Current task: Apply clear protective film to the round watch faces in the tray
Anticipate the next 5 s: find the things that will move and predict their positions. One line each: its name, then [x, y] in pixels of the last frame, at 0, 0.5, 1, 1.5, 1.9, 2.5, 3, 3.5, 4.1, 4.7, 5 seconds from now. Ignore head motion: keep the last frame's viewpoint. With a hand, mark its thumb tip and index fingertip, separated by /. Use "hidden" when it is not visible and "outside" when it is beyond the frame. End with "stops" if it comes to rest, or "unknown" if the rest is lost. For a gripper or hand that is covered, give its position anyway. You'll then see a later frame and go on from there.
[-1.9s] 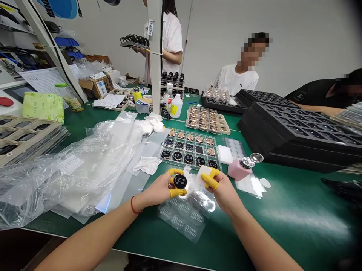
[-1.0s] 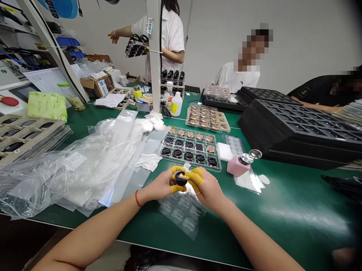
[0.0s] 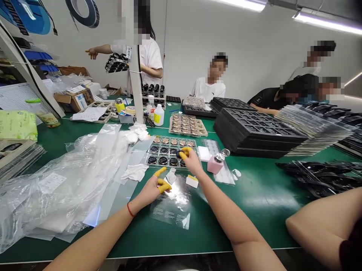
round black watch face: [191, 153] [192, 153] [189, 149] [164, 182] [164, 180] [164, 179] [160, 179] [163, 177] [162, 176] [155, 168] [151, 164]
small white wiping cloth: [171, 175] [171, 175] [171, 175] [171, 175] [171, 175] [172, 174] [161, 174] [167, 168] [166, 169] [173, 172] [173, 172]
clear sheet of protective films: [173, 205] [173, 205] [173, 205] [173, 205] [173, 205] [173, 205] [173, 205] [173, 205] [173, 205] [166, 184] [165, 182]
left hand: [171, 185]/[168, 170] [170, 183]/[171, 177] [168, 177]/[168, 172] [169, 189]/[170, 175] [170, 190]/[170, 176] [171, 188]/[168, 175] [168, 187]/[168, 178] [169, 184]/[166, 173] [168, 182]/[165, 170] [162, 173]/[157, 163] [158, 170]/[152, 159]
right hand: [179, 155]/[179, 151] [191, 152]/[194, 153] [187, 153]/[187, 152] [173, 175]/[167, 174] [179, 176]/[177, 175] [176, 172]/[176, 174] [164, 180]/[160, 181] [166, 177]/[162, 177] [167, 174]/[163, 174] [176, 170]/[173, 164] [178, 168]/[175, 162]

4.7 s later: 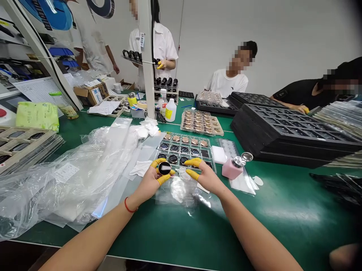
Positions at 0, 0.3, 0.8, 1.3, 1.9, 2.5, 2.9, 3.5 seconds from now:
round black watch face: [164, 168] [160, 164] [161, 166] [171, 175] [175, 182] stops
clear sheet of protective films: [176, 190] [176, 188] [177, 188] [180, 198] [179, 204] [180, 205] [180, 206] [182, 205]
left hand: [172, 174]/[166, 162] [167, 171]/[162, 157] [167, 173]/[161, 159] [177, 182]/[173, 168] [180, 191]/[180, 175] stops
right hand: [188, 172]/[184, 164] [189, 170]/[186, 163] [193, 169]/[190, 162] [192, 169]/[193, 172] [179, 177]/[181, 181] [181, 177]/[180, 179] stops

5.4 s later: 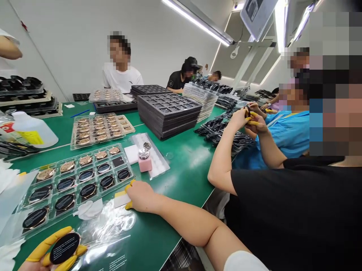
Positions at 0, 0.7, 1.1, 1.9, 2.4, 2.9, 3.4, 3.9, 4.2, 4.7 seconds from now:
round black watch face: hidden [71, 240] [71, 250] [91, 232] [118, 163] stops
round black watch face: [114, 150] [114, 150] [114, 150] [114, 150] [114, 150] [108, 154] [59, 256] [63, 249] [60, 252] [52, 261]
white and yellow squeegee card: [121, 199] [115, 207] [58, 254] [99, 220] [116, 206] stops
small white wiping cloth: [90, 209] [90, 209] [90, 209] [90, 209] [90, 209] [90, 209] [90, 209] [90, 209] [86, 214] [42, 263]
round clear printed film: hidden [65, 247] [70, 245] [76, 242] hidden hidden hidden hidden hidden hidden
right hand: [129, 206]/[129, 196] [120, 205]/[118, 203] [65, 253]/[59, 257] [87, 222]/[80, 215] [114, 154]/[115, 154] [104, 158]/[103, 156] [70, 249]/[58, 254] [77, 231]/[68, 235] [89, 210]/[88, 213] [51, 256]/[44, 264]

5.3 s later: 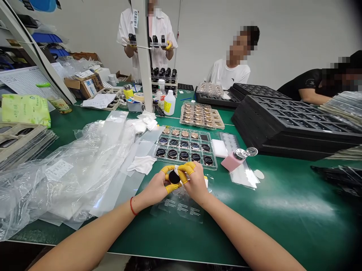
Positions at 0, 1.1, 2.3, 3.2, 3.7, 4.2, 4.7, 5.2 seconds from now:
round black watch face: [174, 177] [169, 170] [174, 178] stops
white and yellow squeegee card: [205, 181] hidden hidden [201, 180] [201, 179] [181, 173] [179, 177] [177, 184]
clear sheet of protective films: [182, 203] [179, 195] [181, 198] [181, 208] stops
left hand: [181, 185]/[178, 171] [174, 179]/[172, 164] [181, 187]/[179, 170] stops
right hand: [180, 170]/[177, 170] [190, 174]/[189, 173] [178, 172]/[178, 175] [206, 180]/[204, 174] [204, 181]/[203, 179] [183, 175]/[177, 175] [186, 181]/[175, 179] [187, 186]/[177, 187]

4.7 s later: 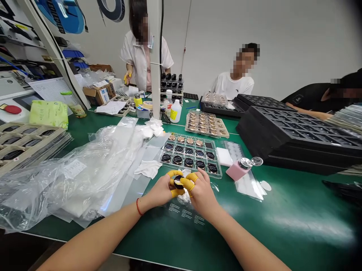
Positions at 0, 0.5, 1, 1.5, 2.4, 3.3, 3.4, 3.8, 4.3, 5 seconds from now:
round black watch face: [179, 182] [181, 181] [180, 179] [210, 138] hidden [210, 144] stops
round black watch face: [200, 143] [200, 143] [200, 143] [200, 143] [200, 143] [178, 191] [178, 191] [179, 192] [180, 192] [175, 179]
white and yellow squeegee card: [185, 181] [183, 188] [200, 183] [204, 182] stops
small white wiping cloth: [187, 173] [187, 173] [187, 173] [187, 173] [187, 173] [187, 173] [187, 173] [187, 173] [187, 173] [179, 176]
round clear printed film: [179, 182] [180, 181] [179, 179] [210, 138] hidden hidden hidden hidden hidden hidden
left hand: [187, 191]/[184, 175] [186, 192]/[184, 176] [185, 189]/[182, 172] [183, 185]/[181, 170] [184, 182]/[183, 173] [187, 201]/[190, 188] [187, 202]/[190, 188] [182, 208]/[189, 188] [184, 207]/[188, 187] [184, 191]/[185, 177]
right hand: [192, 186]/[180, 183] [192, 191]/[182, 191] [202, 177]/[199, 174] [209, 139]/[209, 136] [194, 148]/[194, 146] [180, 194]/[180, 194] [182, 193]/[181, 194] [193, 181]/[192, 186] [219, 178]/[207, 177] [181, 183]/[176, 186]

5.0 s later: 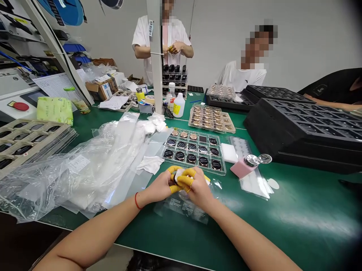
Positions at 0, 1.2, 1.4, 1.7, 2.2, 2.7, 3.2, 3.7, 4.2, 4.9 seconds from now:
round black watch face: [176, 177] [177, 176] [176, 177] [178, 175] [179, 179] [177, 173] [176, 172] [175, 169] [182, 181] [182, 181]
small white wiping cloth: [180, 175] [183, 180] [179, 174] [185, 170] [183, 173] [187, 173] [187, 173] [187, 173] hidden hidden
clear sheet of protective films: [189, 206] [189, 206] [189, 206] [189, 206] [189, 206] [185, 194] [182, 200] [182, 198] [189, 200] [189, 201]
round clear printed film: hidden hidden hidden hidden hidden hidden hidden [185, 172] [182, 181] [182, 181]
left hand: [185, 189]/[186, 175] [183, 185]/[182, 169] [181, 188]/[184, 172] [185, 186]/[183, 171] [186, 187]/[185, 173] [183, 182]/[180, 168] [182, 180]/[179, 166] [184, 178]/[179, 164] [188, 192]/[187, 174] [188, 192]/[187, 174]
right hand: [182, 182]/[177, 184] [182, 182]/[178, 180] [177, 182]/[173, 182] [184, 176]/[180, 175] [183, 175]/[179, 174] [197, 167]/[192, 163] [186, 178]/[186, 177] [190, 178]/[190, 179] [186, 176]/[188, 179] [187, 176]/[187, 178]

